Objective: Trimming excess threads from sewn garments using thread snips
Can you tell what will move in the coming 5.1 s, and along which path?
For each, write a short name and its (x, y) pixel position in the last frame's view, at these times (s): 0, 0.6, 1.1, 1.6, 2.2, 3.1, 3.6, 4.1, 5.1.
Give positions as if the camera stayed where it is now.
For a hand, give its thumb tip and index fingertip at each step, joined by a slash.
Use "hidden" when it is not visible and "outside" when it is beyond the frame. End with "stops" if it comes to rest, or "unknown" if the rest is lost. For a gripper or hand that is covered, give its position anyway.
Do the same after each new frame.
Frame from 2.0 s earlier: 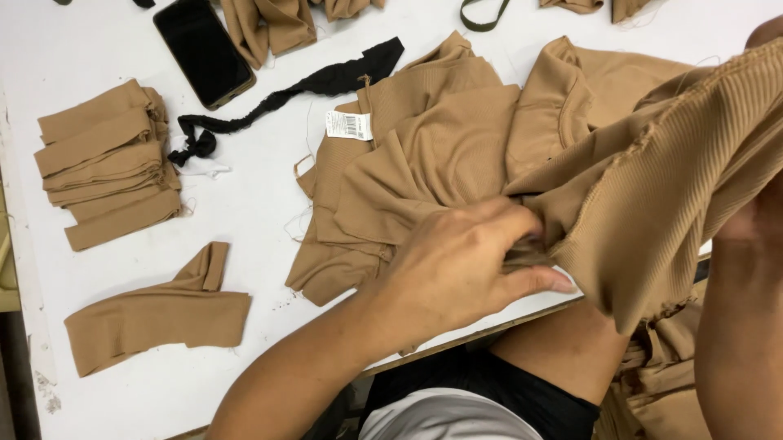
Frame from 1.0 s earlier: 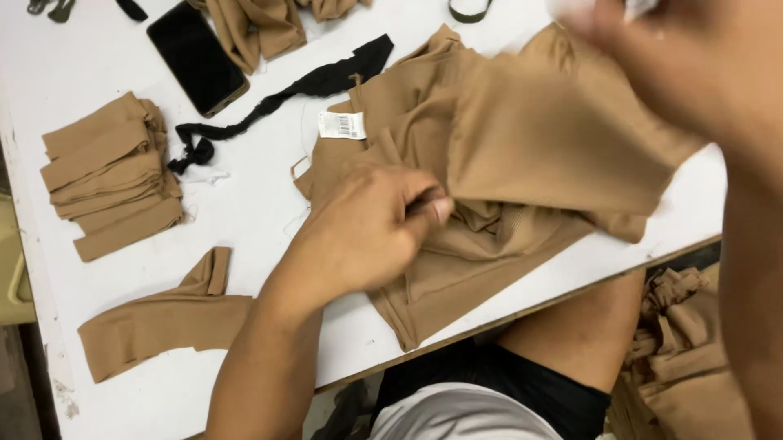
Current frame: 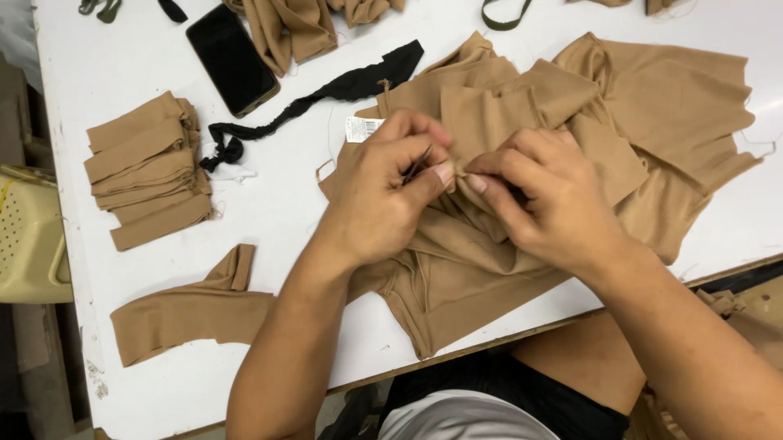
tan ribbed shirt: (581, 147) (573, 140) (557, 151) (580, 160) (590, 158) (587, 172) (577, 177) (573, 173) (579, 164)
blue-handled thread snips: (414, 169) (398, 167) (326, 191) (436, 176) (444, 182) (467, 189) (388, 179) (444, 263) (469, 166)
left hand: (449, 171)/(445, 186) (428, 141)/(422, 161) (349, 115)/(355, 128) (488, 174)/(431, 205) (484, 192)/(493, 182) (498, 192)/(503, 186) (417, 184)/(416, 178) (487, 294)/(504, 288) (479, 170)/(488, 141)
right hand: (471, 180)/(475, 173) (533, 175)/(523, 165) (634, 135)/(621, 139) (640, 226)/(688, 167) (580, 242)/(575, 232) (530, 266)/(552, 263) (629, 283)/(632, 240) (606, 245)/(604, 232) (539, 192)/(534, 181)

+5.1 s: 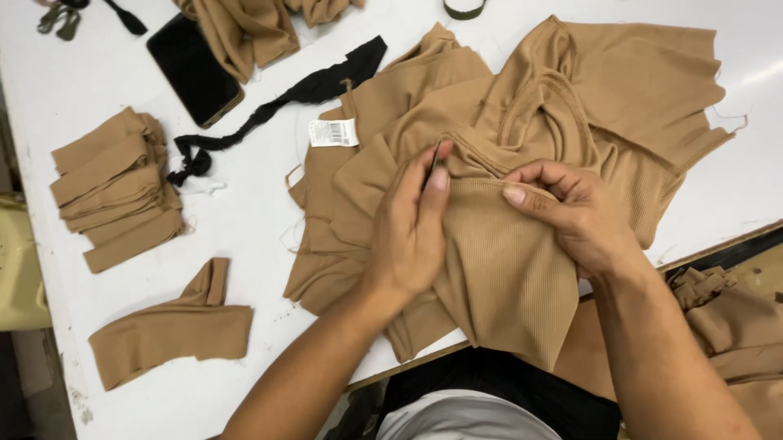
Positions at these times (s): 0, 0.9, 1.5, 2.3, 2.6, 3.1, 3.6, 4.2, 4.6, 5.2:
tan ribbed shirt: (544, 159) (540, 162) (540, 164) (540, 165) (546, 164) (548, 166) (551, 169) (568, 161) (560, 165) (554, 163)
blue-handled thread snips: (431, 169) (487, 226) (486, 225) (482, 222) (479, 223) (479, 237) (477, 253) (466, 261) (446, 231) (409, 216)
left hand: (439, 172)/(450, 142) (505, 235)/(485, 185) (509, 234)/(484, 186) (510, 231)/(484, 190) (504, 232)/(481, 186) (508, 235)/(482, 196) (499, 246)/(479, 214) (497, 257)/(471, 207) (470, 234)/(462, 195) (466, 219)/(452, 176)
right hand: (509, 188)/(505, 177) (519, 193)/(504, 186) (522, 195)/(505, 186) (515, 202)/(496, 193) (499, 213)/(476, 193) (489, 218)/(470, 210) (494, 219)/(467, 205) (497, 237)/(491, 205) (488, 219)/(489, 216) (504, 204)/(503, 204)

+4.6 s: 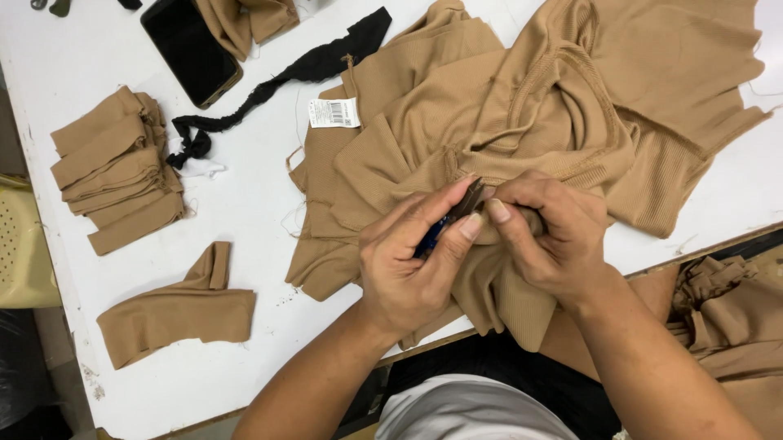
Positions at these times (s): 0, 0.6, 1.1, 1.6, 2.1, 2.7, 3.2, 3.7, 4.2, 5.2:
blue-handled thread snips: (449, 218) (410, 202) (440, 197) (409, 215) (416, 220) (425, 225) (428, 245) (397, 206) (461, 239) (373, 344)
left hand: (475, 221)/(467, 180) (471, 205)/(457, 159) (467, 189)/(446, 193) (444, 189)/(458, 211) outside (435, 218)/(444, 202) (469, 229)/(461, 247) (442, 186)/(452, 194) (450, 242)/(468, 224) (434, 372)/(394, 350)
right hand: (495, 205)/(496, 201) (513, 189)/(512, 188) (486, 219)/(500, 191) (444, 216)/(454, 195) (446, 195)/(462, 174) (461, 256)/(493, 181) (492, 259)/(505, 236) (526, 217)/(519, 227) (515, 225)/(507, 233) (622, 181)/(621, 189)

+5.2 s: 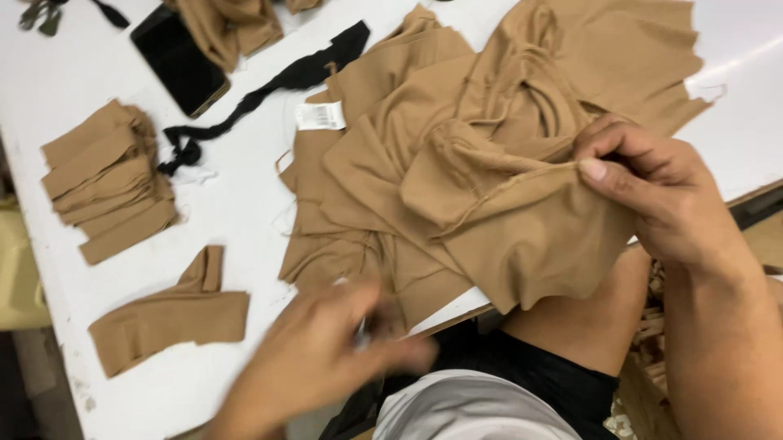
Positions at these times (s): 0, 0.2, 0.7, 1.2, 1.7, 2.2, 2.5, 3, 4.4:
tan ribbed shirt: (538, 147) (538, 152) (538, 123) (541, 127) (535, 127) (534, 126) (536, 127) (539, 128) (543, 130)
blue-handled thread snips: (365, 330) (420, 242) (375, 177) (482, 197) (481, 195) (481, 191) (480, 192) (481, 194) (436, 209)
left hand: (423, 352)/(385, 336) (461, 251)/(437, 222) (393, 177)/(373, 119) (495, 201)/(475, 153) (502, 203)/(475, 153) (501, 200)/(476, 152) (503, 199)/(474, 150) (503, 199)/(474, 150) (470, 205)/(444, 158)
right hand: (584, 168)/(584, 175) (575, 183)/(566, 182) (500, 145)/(497, 145) (513, 147)/(502, 164) (519, 151)/(501, 162) (517, 154)/(501, 161) (513, 158)/(495, 160) (497, 186)/(491, 177) (473, 196)/(462, 166)

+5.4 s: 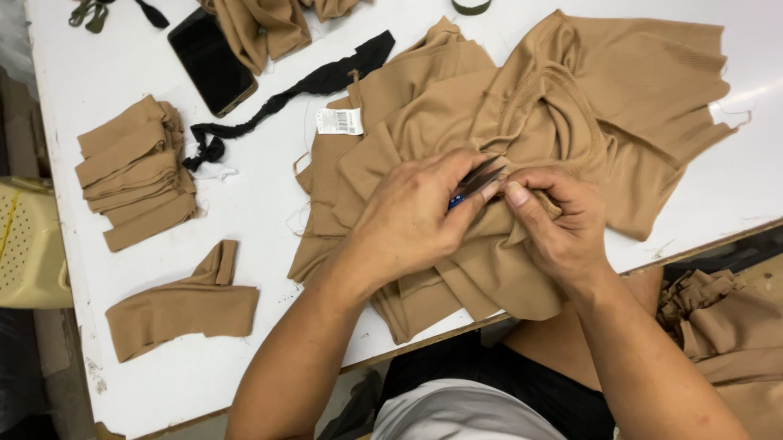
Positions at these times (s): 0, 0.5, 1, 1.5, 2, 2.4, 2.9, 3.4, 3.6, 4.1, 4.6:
tan ribbed shirt: (563, 149) (560, 150) (561, 149) (553, 153) (550, 162) (543, 168) (527, 168) (537, 169) (525, 174) (533, 179) (531, 178)
blue-handled thread snips: (469, 187) (469, 181) (467, 178) (372, 161) (404, 233) (369, 220) (325, 202) (279, 184) (276, 173) (242, 198) (228, 204)
left hand: (496, 189)/(489, 177) (502, 187)/(494, 182) (489, 177)/(473, 189) (419, 157)/(422, 178) (401, 237)/(426, 236) (381, 262)/(419, 240) (177, 246)/(178, 226) (289, 141)/(319, 158) (285, 133)/(315, 149) (259, 157)/(287, 168) (261, 157)/(279, 157)
right hand: (513, 189)/(507, 184) (518, 183)/(514, 181) (485, 202)/(487, 192) (548, 199)/(546, 186) (522, 227)/(512, 210) (524, 233)/(516, 214) (496, 259)/(495, 225) (541, 281)/(551, 281) (517, 328)/(533, 328) (490, 254)/(503, 242) (560, 280)/(564, 283)

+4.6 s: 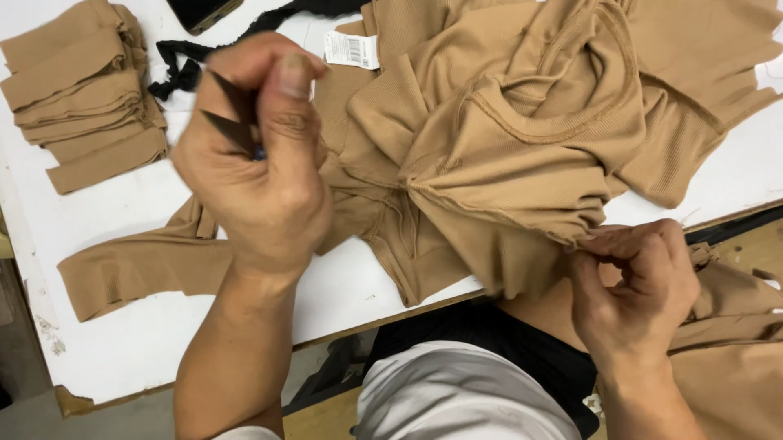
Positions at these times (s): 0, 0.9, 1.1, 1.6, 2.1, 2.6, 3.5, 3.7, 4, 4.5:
tan ribbed shirt: (569, 134) (569, 132) (566, 123) (564, 130) (579, 120) (585, 133) (576, 130) (566, 131) (575, 125) (576, 123)
blue-handled thread snips: (242, 128) (272, 124) (260, 114) (304, 122) (376, 151) (419, 167) (320, 91) (303, 90) (207, 215) (400, 200)
left hand: (292, 64)/(309, 72) (332, 62)/(354, 64) (308, 49)/(328, 52) (369, 68)/(393, 71) (404, 137)/(405, 156) (461, 163)/(426, 182) (389, 106)/(355, 131) (358, 88)/(319, 117) (242, 217)/(285, 205) (409, 203)/(455, 152)
right hand: (586, 246)/(595, 249) (487, 246)/(525, 252) (541, 247)/(565, 268) (537, 275)/(560, 227) (559, 200)/(559, 181) (563, 257)/(619, 264) (634, 238)/(641, 249) (636, 235)/(650, 244) (661, 245)/(683, 235) (583, 238)/(613, 209)

